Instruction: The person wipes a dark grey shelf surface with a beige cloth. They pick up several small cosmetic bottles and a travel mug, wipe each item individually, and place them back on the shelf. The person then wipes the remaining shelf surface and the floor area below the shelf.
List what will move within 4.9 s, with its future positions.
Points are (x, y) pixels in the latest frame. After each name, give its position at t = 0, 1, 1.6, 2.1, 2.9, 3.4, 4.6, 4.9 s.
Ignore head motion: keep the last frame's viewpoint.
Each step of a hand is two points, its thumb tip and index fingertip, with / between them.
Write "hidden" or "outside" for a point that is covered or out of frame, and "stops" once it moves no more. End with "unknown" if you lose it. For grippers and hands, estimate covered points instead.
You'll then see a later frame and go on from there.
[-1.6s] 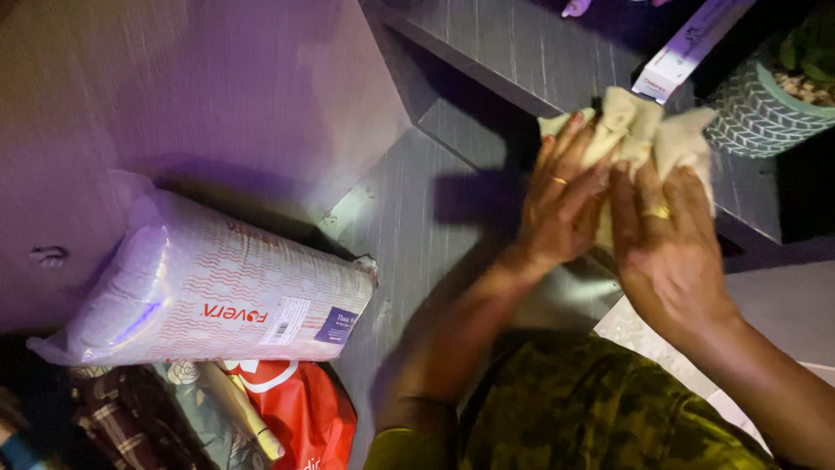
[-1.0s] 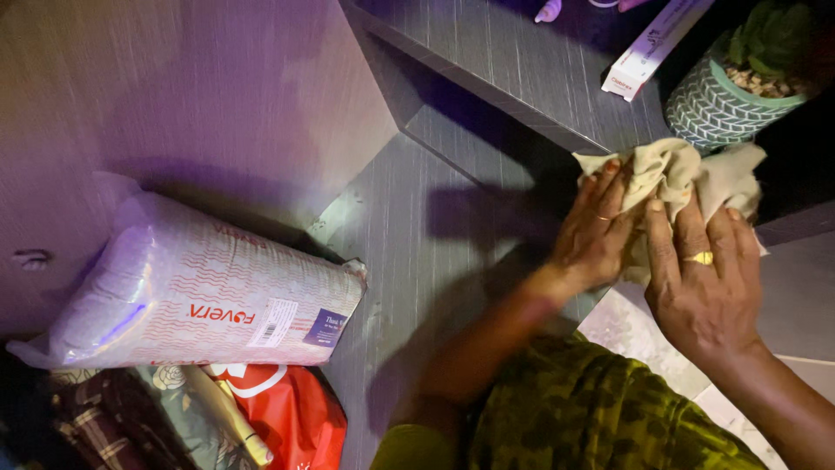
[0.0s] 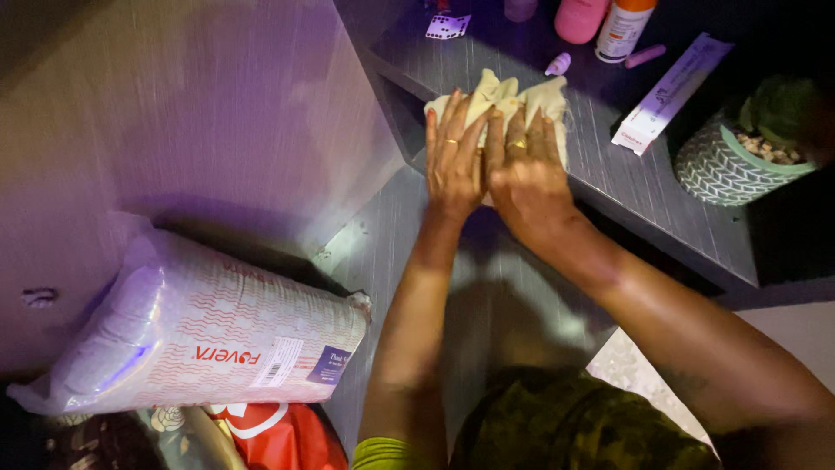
beige cloth: (502, 117) (445, 65) (528, 130) (673, 240) outside outside outside outside
left hand: (482, 139)/(489, 109) (419, 79)/(414, 46) (525, 169)/(514, 126) (638, 267)/(661, 231) outside outside unknown
right hand: (499, 160)/(503, 110) (433, 98)/(432, 47) (535, 193)/(533, 139) (687, 318)/(683, 256) outside outside outside outside

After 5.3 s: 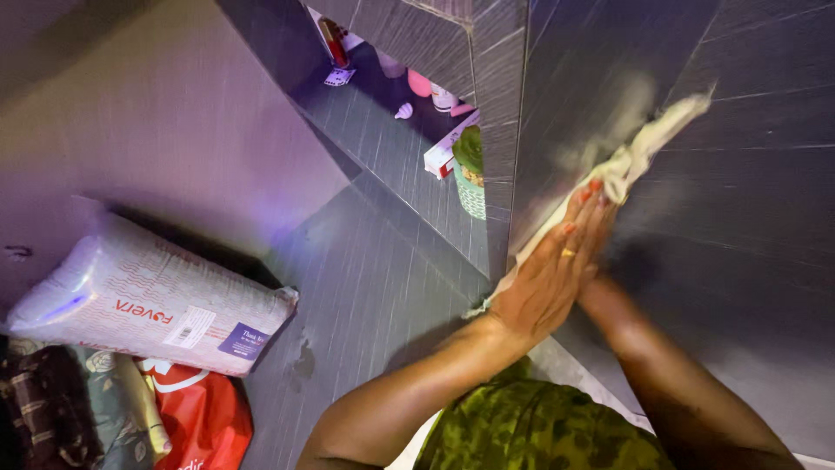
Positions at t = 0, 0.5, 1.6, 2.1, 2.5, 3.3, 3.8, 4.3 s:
beige cloth: (607, 183) (554, 273) (540, 239) (492, 270) (489, 270) (407, 230) (356, 176) (342, 135)
left hand: (589, 263)/(607, 206) (538, 313)/(563, 274) (491, 299)/(502, 277) (472, 306)/(484, 281) (456, 300)/(459, 275) (401, 258)/(390, 220) (358, 205)/(336, 164) (330, 136)/(325, 105)
right hand: (538, 203)/(527, 178) (527, 269)/(523, 249) (522, 256)/(525, 233) (479, 275)/(474, 256) (486, 284)/(480, 266) (423, 267)/(409, 226) (369, 192)/(356, 151) (358, 165)/(333, 106)

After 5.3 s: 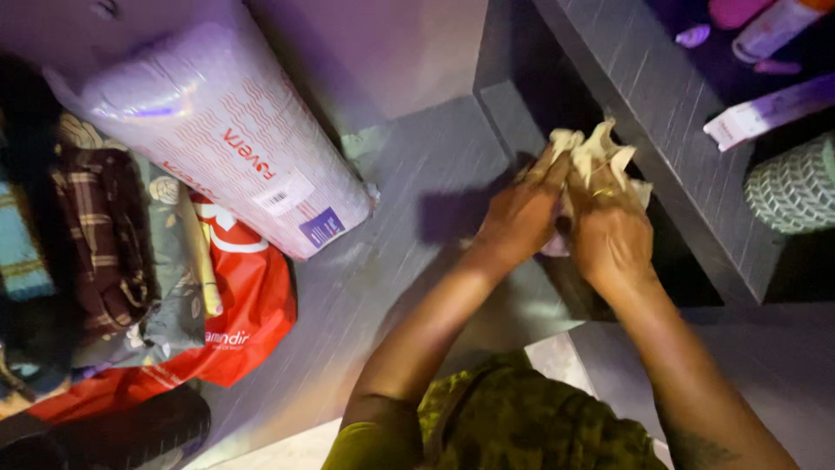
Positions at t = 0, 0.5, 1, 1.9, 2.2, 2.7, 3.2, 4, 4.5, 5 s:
beige cloth: (583, 170) (515, 260) (497, 256) (479, 230) (457, 183) (445, 145) (429, 128) (397, 250) (405, 314) (493, 279)
left hand: (546, 214)/(562, 158) (516, 302)/(510, 264) (506, 291)/(491, 247) (481, 257)/(468, 221) (457, 206)/(446, 174) (440, 165)/(427, 136) (419, 142)/(396, 123) (399, 273)/(368, 247) (420, 341)/(387, 309) (498, 303)/(478, 266)
right hand: (572, 212)/(574, 164) (517, 296)/(510, 259) (507, 287)/(499, 251) (486, 261)/(481, 224) (460, 215)/(461, 178) (441, 168)/(440, 140) (418, 144)/(410, 123) (403, 278)/(383, 249) (425, 341)/(402, 312) (504, 307)/(493, 275)

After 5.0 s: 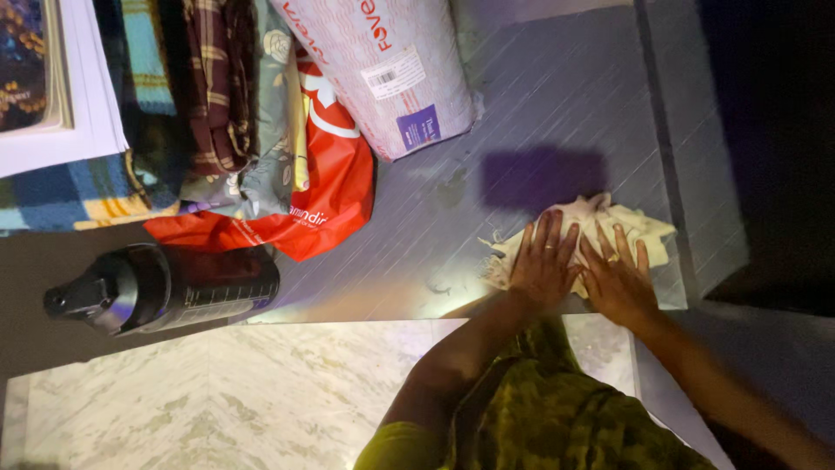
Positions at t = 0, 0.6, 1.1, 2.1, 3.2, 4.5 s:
beige cloth: (581, 242) (601, 230) (593, 259) (509, 256) (320, 280) (408, 233)
left hand: (579, 266)/(572, 223) (600, 261)/(599, 216) (599, 291)/(597, 245) (510, 293)/(500, 250) (324, 310)/(309, 275) (412, 260)/(398, 223)
right hand: (581, 274)/(581, 238) (602, 262)/(609, 223) (592, 289)/(601, 247) (514, 291)/(510, 252) (331, 314)/(314, 282) (426, 252)/(407, 222)

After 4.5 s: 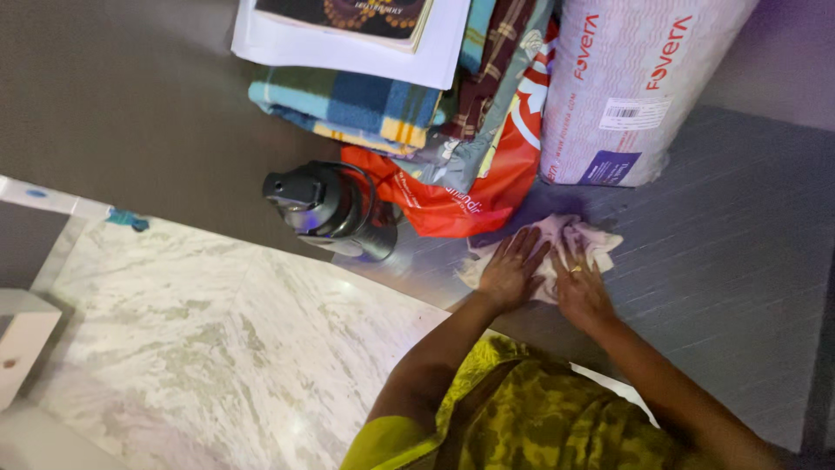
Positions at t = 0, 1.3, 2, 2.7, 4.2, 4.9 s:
beige cloth: (548, 255) (375, 212) (484, 279) (621, 290) (717, 155) (751, 233)
black water bottle with loop handle: (334, 210) (344, 181) (452, 228) (630, 220) (649, 198) (690, 196)
left hand: (541, 280)/(546, 241) (366, 218)/(305, 197) (464, 276)/(399, 226) (619, 279)/(584, 203) (650, 223)/(623, 171) (662, 248)/(635, 164)
right hand: (555, 279)/(551, 244) (375, 218)/(382, 173) (495, 247)/(488, 209) (657, 280)/(668, 243) (707, 222)/(719, 190) (714, 267)/(765, 238)

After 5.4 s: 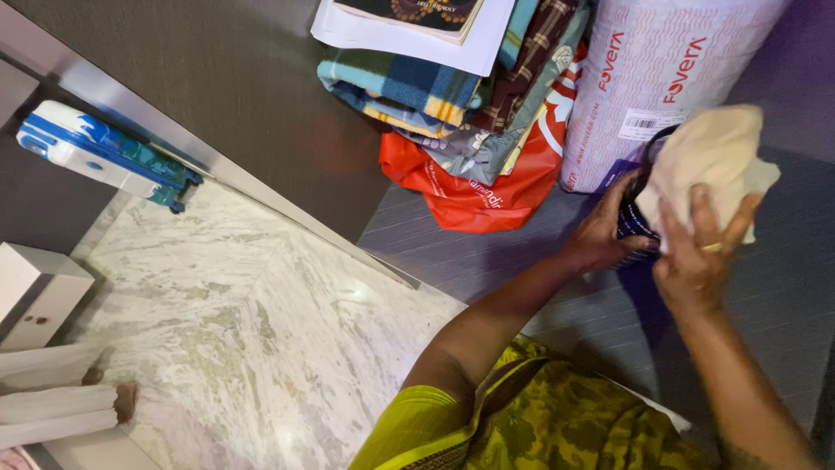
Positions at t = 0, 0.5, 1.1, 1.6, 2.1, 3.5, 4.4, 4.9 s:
beige cloth: (708, 172) (689, 232) (800, 249) (758, 168) (671, 266) (739, 223) (649, 303) (690, 249)
black water bottle with loop handle: (643, 209) (663, 195) (724, 215) (710, 241) (674, 221) (665, 237) (682, 246) (662, 245)
left hand: (651, 245)/(631, 173) (603, 242)/(620, 173) (712, 195)/(709, 147) (723, 212)/(706, 144) (775, 221)/(794, 150) (724, 254)/(796, 212) (749, 256)/(730, 199) (731, 226)/(745, 205)
right hand: (672, 244)/(661, 211) (670, 286)/(656, 269) (725, 282)/(745, 255) (748, 230)/(753, 190) (701, 249)/(694, 241) (664, 274)/(744, 231) (666, 268)/(670, 243) (672, 245)/(667, 230)

